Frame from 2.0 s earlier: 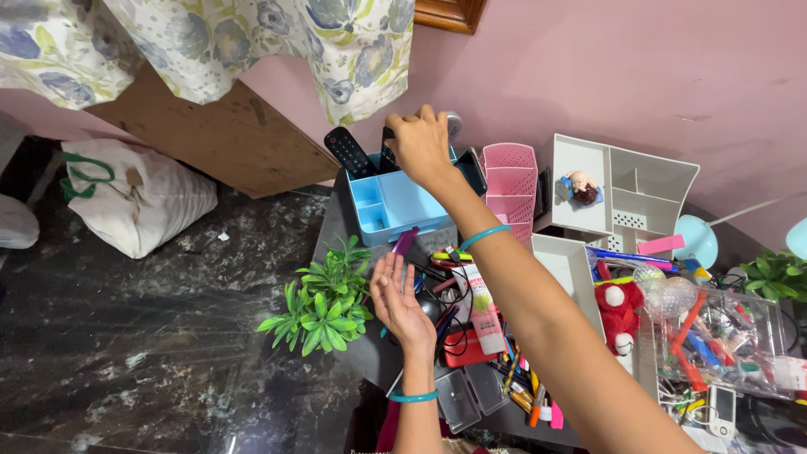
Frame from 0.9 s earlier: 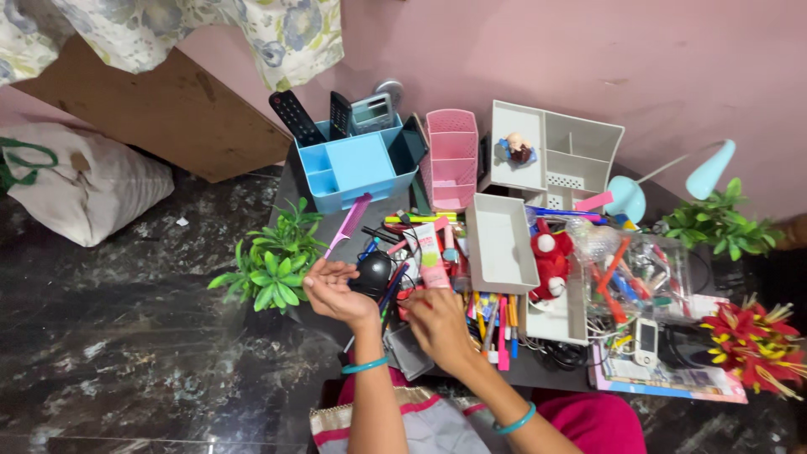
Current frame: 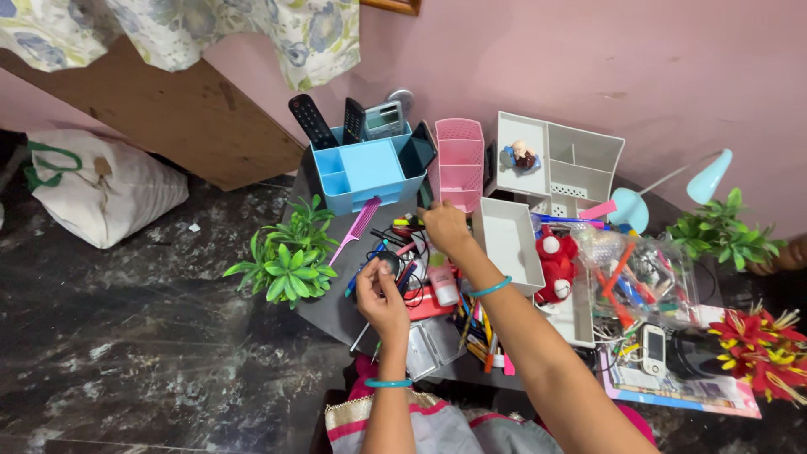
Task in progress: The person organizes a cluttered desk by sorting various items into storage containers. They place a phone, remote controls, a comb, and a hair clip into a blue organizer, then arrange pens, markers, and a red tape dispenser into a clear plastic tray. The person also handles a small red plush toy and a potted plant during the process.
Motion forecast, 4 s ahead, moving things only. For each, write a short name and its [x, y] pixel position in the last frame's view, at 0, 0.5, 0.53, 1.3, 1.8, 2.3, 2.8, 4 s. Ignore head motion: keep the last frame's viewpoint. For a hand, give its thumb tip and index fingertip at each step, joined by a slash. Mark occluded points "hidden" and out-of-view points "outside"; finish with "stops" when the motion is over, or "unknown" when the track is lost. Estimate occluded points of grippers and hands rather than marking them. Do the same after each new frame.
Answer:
purple tail comb: [356, 228] [356, 228] [356, 228] [356, 228] [367, 212] [375, 233] [428, 253] [409, 119]
dark green comb: [425, 195] [421, 202] [421, 201] [424, 276] [337, 269] [347, 288] [397, 261] [415, 247]
left hand: [383, 270]/[377, 261] [390, 271]/[383, 256] [390, 271]/[383, 256] [414, 273]/[398, 259] [356, 278]/[357, 272] [357, 278]/[357, 271] [406, 268]/[401, 269] [405, 261]/[413, 274]
right hand: [432, 221]/[421, 212] [432, 229]/[419, 214] [430, 228]/[420, 216] [458, 267]/[453, 254] [350, 239]/[349, 240] [355, 254]/[354, 250] [439, 255]/[428, 228] [423, 232]/[409, 203]

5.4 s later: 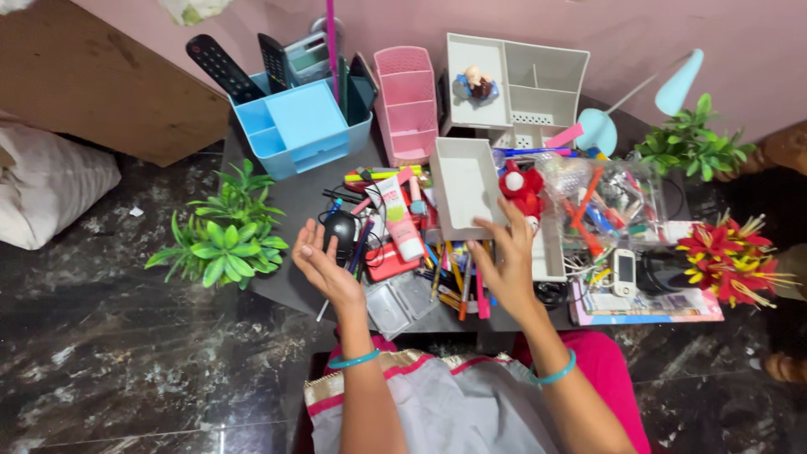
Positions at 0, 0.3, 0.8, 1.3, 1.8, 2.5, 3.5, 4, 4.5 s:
clear plastic tray: [605, 204] [605, 204] [605, 204] [605, 204] [579, 219] [263, 273] [186, 333] [285, 311] [301, 301]
left hand: [305, 249]/[306, 231] [353, 248]/[341, 231] [443, 273]/[431, 255] [512, 323]/[498, 287] [521, 335]/[489, 287] [279, 349]/[260, 325] [218, 384]/[196, 382] [253, 344]/[244, 334] [280, 318]/[271, 318]
right hand: [469, 244]/[477, 220] [497, 288]/[496, 271] [548, 284]/[544, 271] [581, 273]/[608, 245] [579, 293]/[592, 285] [452, 322]/[453, 305] [348, 298]/[344, 291] [370, 291]/[368, 274] [426, 280]/[421, 268]

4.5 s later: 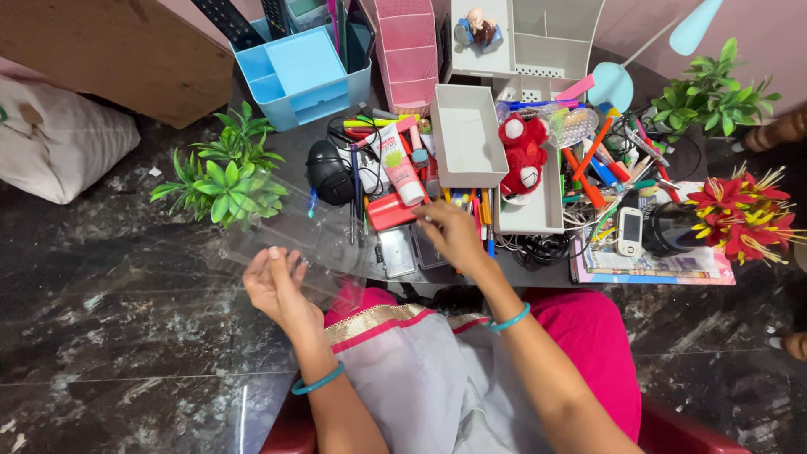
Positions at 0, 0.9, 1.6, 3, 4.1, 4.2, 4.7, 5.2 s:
clear plastic tray: [298, 245] [278, 235] [363, 239] [438, 264] [327, 223] [330, 222] [350, 206] [328, 208]
red hole punch: [390, 212] [383, 219] [410, 228] [405, 255] [302, 243] [303, 242] [328, 224] [306, 230]
empty grey plastic drawer: [468, 135] [468, 135] [468, 135] [468, 135] [470, 126] [522, 113] [582, 145] [575, 150]
left hand: [273, 252]/[266, 254] [281, 259]/[252, 253] [324, 258]/[335, 235] [382, 274]/[389, 227] [288, 281]/[290, 240] [290, 279]/[293, 240] [320, 256]/[312, 222] [312, 261]/[290, 236]
right hand: [419, 224]/[414, 213] [397, 238]/[376, 200] [419, 255]/[441, 207] [426, 272]/[420, 241] [489, 197]/[485, 183] [530, 198]/[528, 185] [561, 210]/[562, 188] [453, 208]/[457, 186]

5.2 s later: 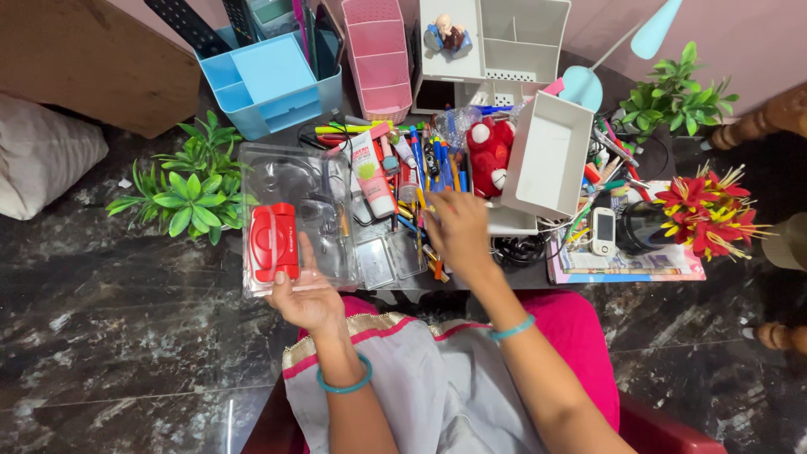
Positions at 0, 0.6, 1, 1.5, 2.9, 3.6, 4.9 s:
clear plastic tray: [298, 219] [287, 214] [292, 204] [291, 197] [285, 193] [284, 194] [333, 208]
red hole punch: [274, 242] [262, 237] [267, 225] [268, 215] [263, 211] [260, 212] [312, 210]
pink and white cosmetic tube: [369, 174] [397, 166] [433, 156] [430, 141] [401, 135] stops
left hand: [281, 273]/[259, 248] [268, 269]/[250, 238] [275, 256]/[245, 233] [275, 243]/[246, 219] [267, 240]/[243, 213] [265, 242]/[240, 215] [289, 242]/[290, 201]
right hand: [425, 216]/[427, 194] [416, 194]/[420, 179] [446, 196]/[460, 171] [415, 179]/[427, 162] [366, 158]/[366, 137] [370, 142]/[371, 127] [383, 137]/[390, 113]

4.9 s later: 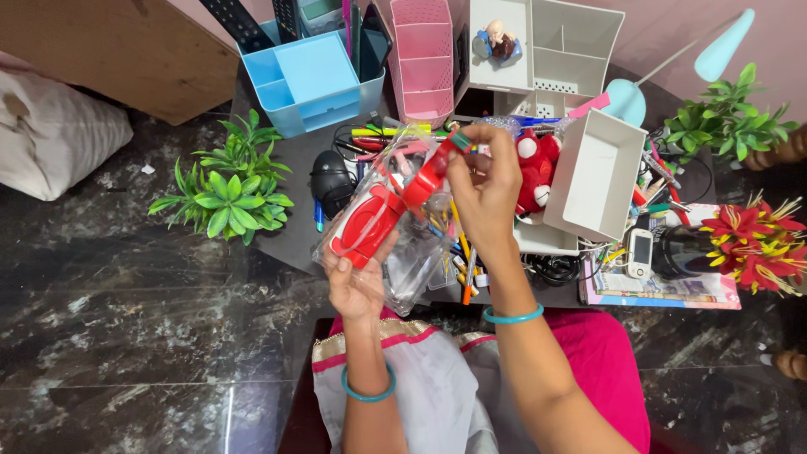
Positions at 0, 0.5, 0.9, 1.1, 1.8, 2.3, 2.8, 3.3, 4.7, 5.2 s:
clear plastic tray: [388, 224] [389, 221] [398, 224] [423, 227] [431, 268] [424, 269] [423, 269] [425, 262] [362, 225] [357, 226]
red hole punch: [367, 226] [364, 225] [378, 227] [395, 240] [417, 293] [415, 293] [416, 295] [409, 292] [359, 258] [355, 260]
red tape dispenser: [429, 177] [408, 170] [422, 170] [417, 168] [402, 231] [393, 230] [397, 230] [395, 225] [319, 205] [315, 206]
yellow highlighter pens: [385, 131] [385, 131] [385, 131] [385, 131] [385, 131] [385, 131] [385, 131] [385, 131] [385, 131] [365, 140]
left hand: [344, 259]/[343, 213] [345, 259]/[340, 217] [347, 267]/[353, 221] [297, 281]/[363, 230] [405, 252]/[388, 221] [395, 243]/[384, 215] [401, 247]/[392, 220] [393, 244]/[389, 219] [321, 218]/[317, 204] [315, 220]/[314, 210]
right hand: [454, 156]/[465, 132] [434, 209]/[442, 174] [437, 194]/[443, 163] [440, 183]/[433, 154] [422, 241]/[434, 217] [420, 231]/[421, 207] [425, 227]/[425, 205] [429, 211]/[446, 169] [388, 142]/[382, 136] [369, 130]/[358, 126]

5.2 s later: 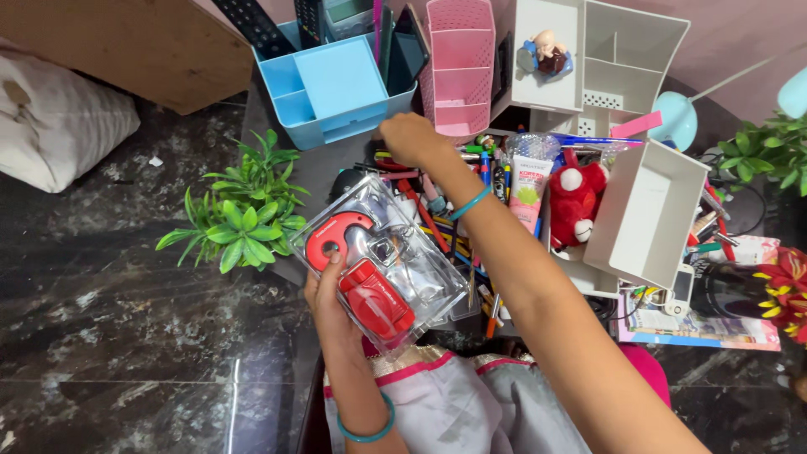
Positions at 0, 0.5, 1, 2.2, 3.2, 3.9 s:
clear plastic tray: [380, 262] [378, 263] [388, 263] [409, 274] [395, 283] [356, 299]
red hole punch: [376, 300] [374, 300] [384, 299] [412, 307] [391, 320] [357, 334]
red tape dispenser: [334, 238] [333, 237] [345, 237] [378, 242] [353, 256] [309, 275]
red and white staple remover: hidden hidden [444, 201] [429, 257] [407, 267] [367, 276]
yellow highlighter pens: [388, 155] [394, 162] [432, 211] [445, 208] stops
left hand: [335, 255]/[333, 242] [333, 254]/[330, 241] [345, 253]/[341, 239] [380, 260]/[372, 240] [360, 276]/[350, 256] [316, 292]/[308, 270]
right hand: [394, 144]/[381, 139] [390, 179]/[387, 148] [442, 224]/[451, 196] [441, 274]/[448, 252] [433, 239]/[432, 200] [348, 223]/[343, 197]

